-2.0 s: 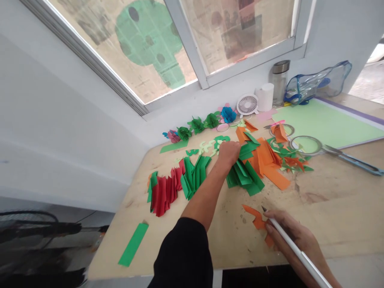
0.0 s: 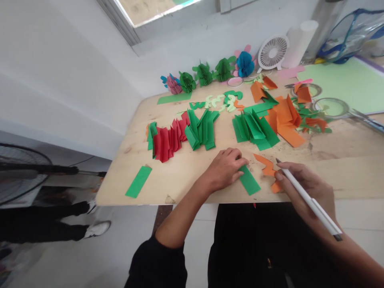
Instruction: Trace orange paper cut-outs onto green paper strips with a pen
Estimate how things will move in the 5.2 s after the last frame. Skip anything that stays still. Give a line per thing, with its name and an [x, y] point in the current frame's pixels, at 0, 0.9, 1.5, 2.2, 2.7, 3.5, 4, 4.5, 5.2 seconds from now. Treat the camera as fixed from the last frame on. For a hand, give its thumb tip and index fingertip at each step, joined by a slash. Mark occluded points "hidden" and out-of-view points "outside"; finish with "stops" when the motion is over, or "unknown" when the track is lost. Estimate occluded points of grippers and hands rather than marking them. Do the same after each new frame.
white pen: [308, 200] [290, 195] [277, 195] [269, 203] [271, 202] [257, 194] stops
orange paper cut-out: [269, 170] [257, 173] [249, 176] [247, 176] [247, 176] [244, 176] stops
left hand: [241, 172]/[247, 166] [237, 188]/[241, 186] [243, 189]/[244, 185] [243, 188]/[243, 182] [242, 188]/[242, 182] [239, 187]/[240, 179] [242, 178]/[242, 175] [238, 174]/[240, 175] [240, 176]/[241, 176]
right hand: [276, 174]/[278, 168] [264, 176]/[262, 170] [258, 180]/[255, 173] [259, 188]/[251, 178] [259, 187]/[252, 177] [256, 181]/[244, 173] stops

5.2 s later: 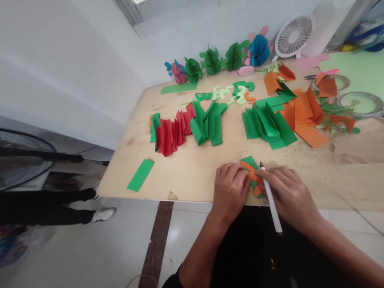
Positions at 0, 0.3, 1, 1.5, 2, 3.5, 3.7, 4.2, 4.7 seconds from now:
white pen: [271, 198] [272, 198] [272, 201] [286, 223] [287, 224] [288, 225] [295, 224] [272, 196] [270, 196]
right hand: [266, 184]/[254, 173] [267, 184]/[256, 174] [266, 186]/[258, 177] [265, 199]/[257, 195] [267, 199]/[254, 197] [269, 200]/[256, 197] [271, 197]/[259, 192] [260, 182]/[250, 170] [259, 183]/[251, 171]

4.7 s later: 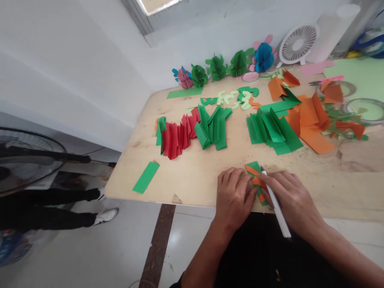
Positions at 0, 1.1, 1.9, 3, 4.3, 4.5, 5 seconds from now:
white pen: [275, 203] [276, 207] [275, 207] [279, 205] [279, 208] stops
left hand: [254, 187]/[253, 178] [254, 187]/[252, 177] [257, 190]/[256, 179] [259, 190]/[254, 179] [255, 191]/[255, 180] [257, 193]/[255, 180] [261, 197]/[256, 180]
right hand: [264, 189]/[256, 177] [265, 192]/[256, 178] [265, 192]/[256, 179] [267, 193]/[257, 181] stops

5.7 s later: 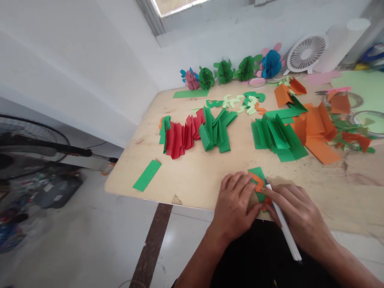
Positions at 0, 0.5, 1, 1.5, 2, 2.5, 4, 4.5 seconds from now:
white pen: [283, 221] [280, 216] [280, 217] [280, 217] [298, 210] [292, 175] [283, 177] [291, 183]
right hand: [270, 203]/[261, 193] [268, 201]/[259, 188] [270, 201]/[259, 186] [269, 201]/[259, 187] [270, 191]/[263, 180] [257, 170]/[257, 169] [253, 172]/[255, 172] [260, 176]/[261, 177]

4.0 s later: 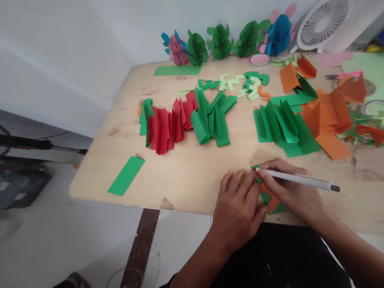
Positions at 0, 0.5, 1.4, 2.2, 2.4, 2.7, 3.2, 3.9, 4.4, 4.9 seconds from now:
white pen: [296, 178] [307, 187] [315, 198] [317, 206] [317, 206] [318, 209] [319, 213] [317, 193] [326, 205] [336, 220]
left hand: [266, 205]/[261, 181] [268, 205]/[262, 183] [267, 206]/[267, 189] stops
right hand: [260, 172]/[261, 171] [268, 177]/[268, 177] [276, 184]/[276, 184] [280, 190]/[279, 189] [281, 191]/[279, 189] [281, 191]/[280, 191] [282, 195]/[282, 195] [280, 190]/[278, 189] [285, 195]/[284, 195] [291, 201]/[289, 201]

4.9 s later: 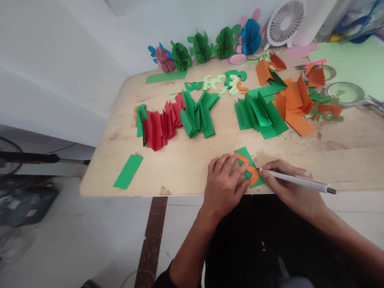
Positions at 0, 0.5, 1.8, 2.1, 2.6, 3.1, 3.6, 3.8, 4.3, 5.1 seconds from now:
white pen: [296, 180] [297, 188] [288, 204] [288, 203] [306, 194] [298, 195] [296, 196] [298, 196] [302, 193] [305, 187]
right hand: [263, 172]/[263, 173] [266, 175]/[266, 178] [262, 183]/[255, 176] [262, 184]/[255, 176] [265, 183]/[259, 181] [261, 188]/[260, 191] [260, 187]/[259, 191] [261, 187]/[260, 190] [265, 184]/[264, 188] [268, 178]/[269, 182]

